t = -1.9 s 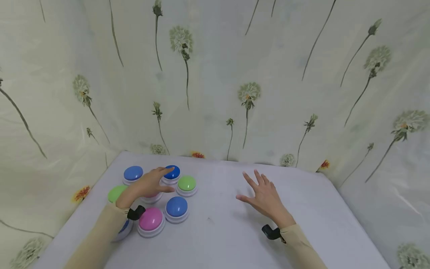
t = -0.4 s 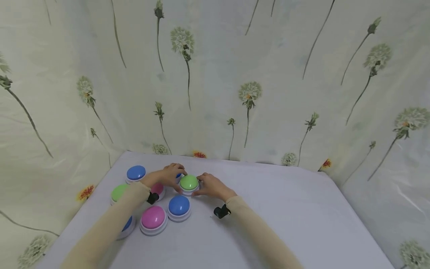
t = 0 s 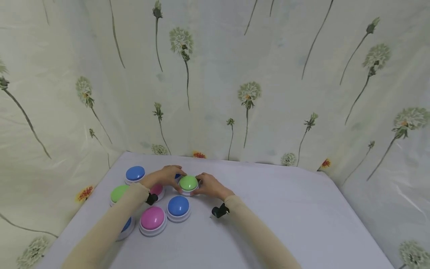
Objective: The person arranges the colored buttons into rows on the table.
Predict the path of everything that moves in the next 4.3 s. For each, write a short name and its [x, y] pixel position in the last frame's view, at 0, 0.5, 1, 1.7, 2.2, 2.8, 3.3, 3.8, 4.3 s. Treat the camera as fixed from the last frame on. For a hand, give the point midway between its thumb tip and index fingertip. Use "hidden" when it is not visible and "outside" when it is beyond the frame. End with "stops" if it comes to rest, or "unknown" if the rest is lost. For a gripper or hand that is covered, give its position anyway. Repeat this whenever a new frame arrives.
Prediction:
green button with white base: [189, 185] [192, 182] [204, 184] [222, 185] [220, 183] stops
left hand: [194, 181] [199, 179] [211, 182] [227, 183] [225, 181] [223, 183] [222, 181] [217, 177] [208, 182]
right hand: [201, 185] [205, 182] [217, 184] [234, 185] [231, 183] [230, 184] [229, 182] [234, 180] [233, 189]

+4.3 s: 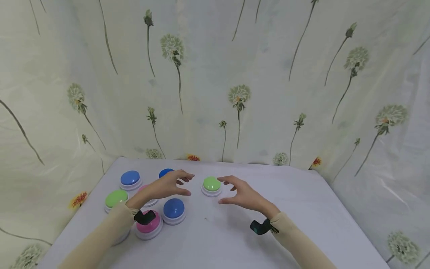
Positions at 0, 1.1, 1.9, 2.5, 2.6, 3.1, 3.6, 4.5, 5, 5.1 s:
blue button with white base: [174, 210] [174, 210] [174, 210] [176, 205] [179, 203] [203, 204] [226, 209] [237, 198] [238, 191] [238, 190]
left hand: [202, 183] [179, 198] [180, 207] [183, 203] [186, 201] [209, 203] [230, 207] [241, 196] [242, 189] [241, 188]
right hand: [226, 188] [200, 199] [187, 208] [190, 204] [193, 202] [215, 202] [237, 208] [249, 197] [249, 190] [249, 189]

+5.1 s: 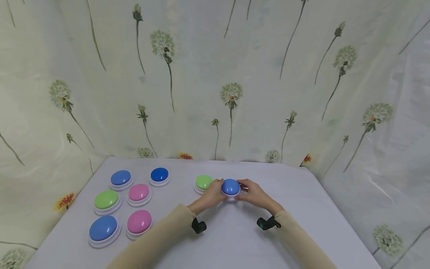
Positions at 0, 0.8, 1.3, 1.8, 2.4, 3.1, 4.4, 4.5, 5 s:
left hand: [234, 186] [234, 184] [237, 182] [234, 179] [219, 187] [187, 200] [146, 219] stops
right hand: [242, 187] [243, 184] [241, 182] [244, 179] [236, 190] [218, 205] [160, 214] [158, 216] [155, 220]

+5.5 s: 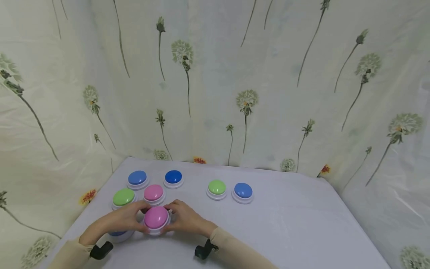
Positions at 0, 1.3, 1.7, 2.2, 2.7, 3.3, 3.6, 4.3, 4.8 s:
pink button with white base: [157, 219] [218, 211] [239, 216] [256, 224] [270, 212] [274, 199] stops
left hand: [164, 216] [225, 210] [244, 215] [260, 223] [271, 210] [276, 199] [275, 197] stops
right hand: [171, 217] [231, 211] [251, 216] [268, 223] [281, 211] [285, 198] stops

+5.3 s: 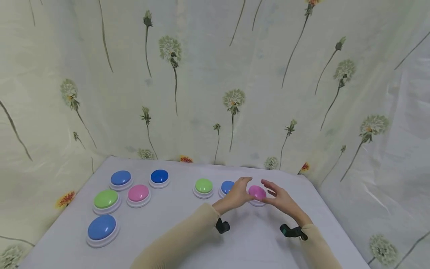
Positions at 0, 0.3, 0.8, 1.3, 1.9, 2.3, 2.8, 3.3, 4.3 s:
left hand: [261, 186] [255, 189] [241, 198] [213, 213] [160, 198] [141, 195] [143, 196] [145, 195] [147, 190]
right hand: [267, 188] [264, 189] [252, 196] [226, 208] [192, 200] [173, 195] [161, 194] [155, 194] [157, 188]

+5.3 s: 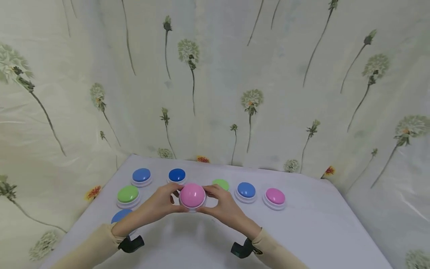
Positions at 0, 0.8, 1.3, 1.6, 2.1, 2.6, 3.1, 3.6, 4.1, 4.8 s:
light pink button with white base: [192, 197] [258, 214] [288, 231] [299, 236] [306, 226] [309, 216] [306, 208] stops
left hand: [198, 197] [260, 213] [289, 230] [299, 234] [307, 225] [309, 213] [310, 210] [309, 212] [307, 220] [259, 224]
right hand: [206, 196] [271, 215] [299, 233] [311, 237] [319, 226] [322, 216] [319, 208] [318, 207] [312, 201] [279, 214]

